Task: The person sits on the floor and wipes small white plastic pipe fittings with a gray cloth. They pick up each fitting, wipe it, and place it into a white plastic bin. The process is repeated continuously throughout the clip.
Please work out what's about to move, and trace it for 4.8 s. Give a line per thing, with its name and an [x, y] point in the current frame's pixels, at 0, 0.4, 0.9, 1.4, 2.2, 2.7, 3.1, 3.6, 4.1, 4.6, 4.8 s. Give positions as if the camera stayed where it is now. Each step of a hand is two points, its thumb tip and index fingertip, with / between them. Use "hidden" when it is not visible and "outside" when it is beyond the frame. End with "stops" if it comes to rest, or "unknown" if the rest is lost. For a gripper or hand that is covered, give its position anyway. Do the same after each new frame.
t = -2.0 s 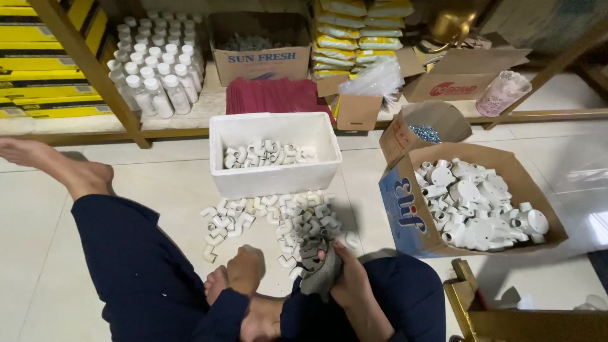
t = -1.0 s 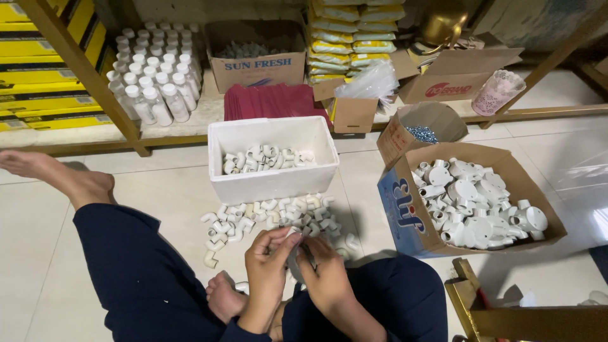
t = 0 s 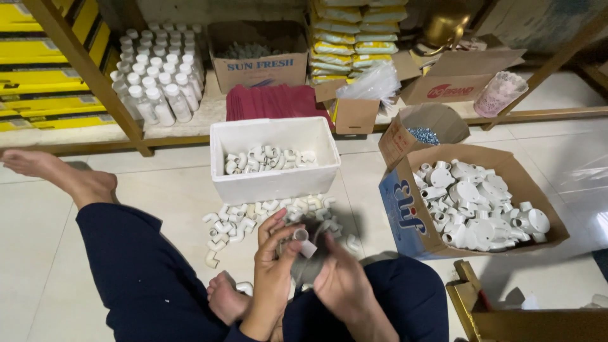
gray cloth: [310, 256] [308, 265] [317, 272] [317, 273] [321, 267] [322, 249] [316, 261] [314, 237] [319, 255] [315, 268] [324, 277]
white plastic elbow fitting: [244, 288] [244, 288] [244, 288] [244, 288] [282, 255] [300, 239] [311, 246] [305, 229] [295, 226] [310, 231] [289, 203]
left hand: [298, 240]/[303, 229] [295, 242]/[294, 234] [282, 241]/[296, 251] [301, 237]/[312, 247] [246, 259]/[247, 261] [309, 249]/[297, 242] [323, 249]/[310, 248] [311, 242]/[306, 239] [298, 231]/[299, 235] [311, 241]/[310, 219] [289, 210]/[286, 191]
right hand: [327, 235]/[306, 223] [311, 247]/[308, 232] [315, 258]/[313, 243] [330, 255]/[339, 229] [325, 260]/[318, 251] [327, 239]/[320, 225] [324, 227]/[310, 232] [312, 239]/[310, 218] [332, 236]/[317, 231] [316, 244]/[314, 244] [315, 248]/[319, 238]

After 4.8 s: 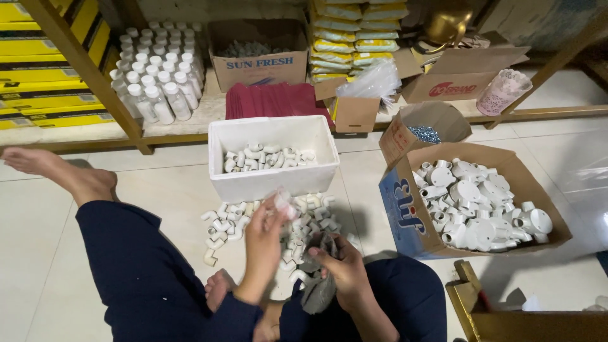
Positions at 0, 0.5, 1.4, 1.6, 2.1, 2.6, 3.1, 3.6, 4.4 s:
gray cloth: [320, 278] [323, 261] [326, 243] [298, 255] [314, 249] [308, 265] [313, 242] [323, 261] [317, 260]
white plastic elbow fitting: [209, 257] [246, 247] [300, 232] [299, 231] [293, 231] [308, 232] [297, 230] [294, 223] hidden
left hand: [284, 211]/[282, 192] [242, 161]/[244, 160] [309, 242]/[302, 230] [306, 235]/[294, 233] [295, 233]/[292, 231] [307, 238]/[295, 227] [290, 238]/[303, 243] [288, 217]/[291, 226] [249, 250]/[250, 250]
right hand: [311, 250]/[315, 239] [322, 257]/[311, 254] [342, 250]/[337, 227] [312, 238]/[302, 231] [304, 254]/[308, 248] [319, 246]/[313, 229] [317, 252]/[314, 234] [327, 243]/[329, 238] [325, 249]/[313, 250]

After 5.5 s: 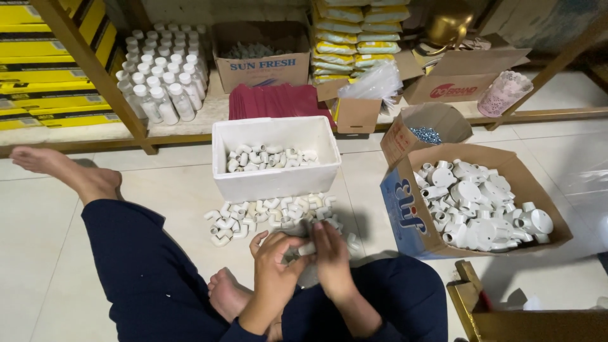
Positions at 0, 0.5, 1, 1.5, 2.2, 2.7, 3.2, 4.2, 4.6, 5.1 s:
gray cloth: [307, 252] [305, 241] [309, 262] [313, 247] [352, 239] [346, 242] [308, 234] [318, 234] [307, 249] [328, 259]
white plastic elbow fitting: [306, 249] [295, 234] [306, 240] [302, 242] hidden hidden hidden hidden hidden hidden
white plastic elbow fitting: hidden hidden hidden hidden hidden [290, 247] [304, 243] [300, 232] [299, 233] [275, 150]
left hand: [316, 254]/[307, 248] [299, 245]/[296, 225] [311, 247]/[306, 231] [302, 248]/[304, 233] [300, 211]/[306, 213] [284, 259]/[290, 256] [308, 251]/[311, 240] [305, 242]/[301, 219] [305, 237]/[303, 225] [276, 159]/[270, 141]
right hand: [319, 224]/[311, 240] [307, 238]/[300, 223] [320, 230]/[317, 232] [309, 246]/[315, 230] [363, 242]/[363, 219] [359, 224]/[356, 225] [319, 237]/[307, 224] [314, 245]/[320, 243] [313, 237]/[305, 215] [338, 227]/[333, 229]

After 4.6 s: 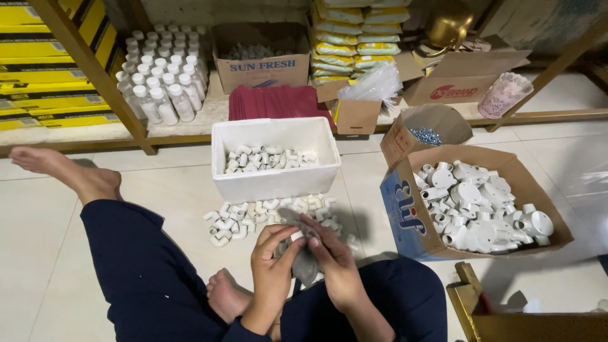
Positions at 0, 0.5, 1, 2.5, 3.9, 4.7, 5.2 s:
gray cloth: [304, 252] [326, 261] [346, 245] [308, 204] [304, 231] [334, 245] [362, 238]
white plastic elbow fitting: [296, 236] [273, 152] hidden hidden hidden hidden hidden
white plastic elbow fitting: hidden hidden [308, 264] [301, 203] [300, 218] [278, 143] hidden
left hand: [302, 240]/[300, 228] [274, 160]/[268, 143] [304, 276]/[303, 277] [297, 222]/[294, 215] [301, 226]/[294, 212] [271, 149]/[278, 147] [310, 264]/[315, 268]
right hand: [310, 239]/[303, 217] [337, 229]/[331, 231] [355, 253]/[355, 240] [302, 232]/[299, 211] [322, 208]/[307, 205] [347, 217]/[342, 215] [378, 236]/[378, 212]

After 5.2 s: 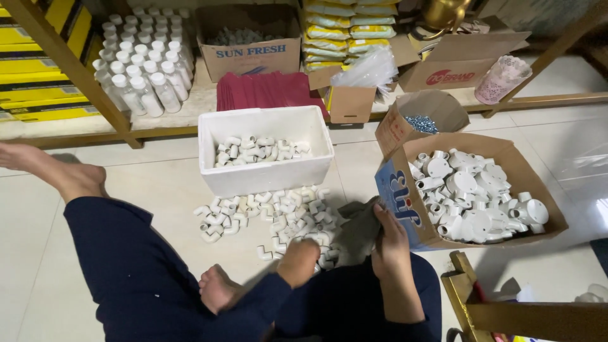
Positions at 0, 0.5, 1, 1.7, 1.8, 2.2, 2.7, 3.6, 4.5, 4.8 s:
gray cloth: [358, 233] [355, 230] [302, 220] [299, 217] [301, 219] [296, 224] [309, 225] [328, 244] [283, 235] [286, 230]
white plastic elbow fitting: hidden [308, 233] [300, 238] [289, 226] [287, 226] [289, 222] [272, 198] hidden hidden hidden
white plastic elbow fitting: hidden hidden hidden hidden hidden hidden hidden [279, 257] [280, 236] [287, 243]
left hand: [305, 258]/[311, 262] [307, 239]/[305, 233] [307, 238]/[305, 229] [290, 239]/[292, 212] [296, 231]/[294, 216] [297, 226]/[294, 213] [268, 209]/[266, 196] [287, 263]/[278, 267] [278, 239]/[287, 235] [281, 241]/[288, 252]
right hand: [374, 230]/[374, 206] [375, 232]/[373, 210] [318, 213]/[319, 232] [297, 232]/[295, 215] [300, 228]/[298, 217] [306, 221]/[298, 192] [312, 213]/[311, 201] [330, 224]/[329, 223] [283, 229]/[264, 223] [293, 207]/[285, 204]

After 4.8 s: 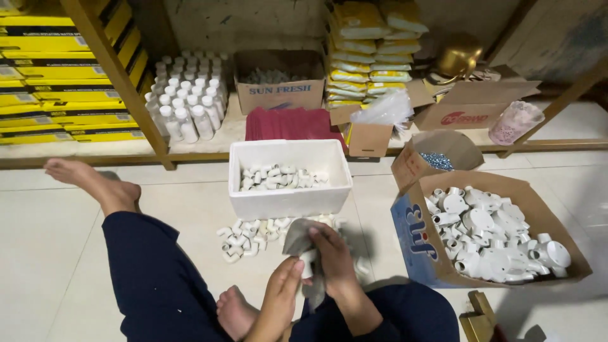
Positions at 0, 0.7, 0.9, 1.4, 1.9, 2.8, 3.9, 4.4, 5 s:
gray cloth: [306, 252] [297, 250] [285, 255] [301, 256] [319, 292] [315, 275] [329, 270] [310, 286] [314, 276]
white plastic elbow fitting: [307, 264] [285, 245] [285, 246] [290, 246] [307, 244] hidden hidden hidden hidden
white plastic elbow fitting: hidden hidden hidden hidden hidden hidden [298, 277] [298, 261] [309, 262]
left hand: [301, 262]/[307, 273] [280, 254]/[284, 238] [279, 255]/[273, 232] [285, 253]/[289, 240] [307, 252]/[305, 239] [290, 266]/[286, 275] [305, 280]/[302, 274] [301, 271]/[303, 255] [308, 263]/[311, 252]
right hand: [313, 231]/[306, 227] [313, 239]/[294, 233] [282, 257]/[276, 245] [298, 263]/[304, 259] [313, 251]/[307, 250] [315, 257]/[317, 259] [329, 258]/[324, 254] [310, 256]/[301, 254] [324, 249]/[311, 250]

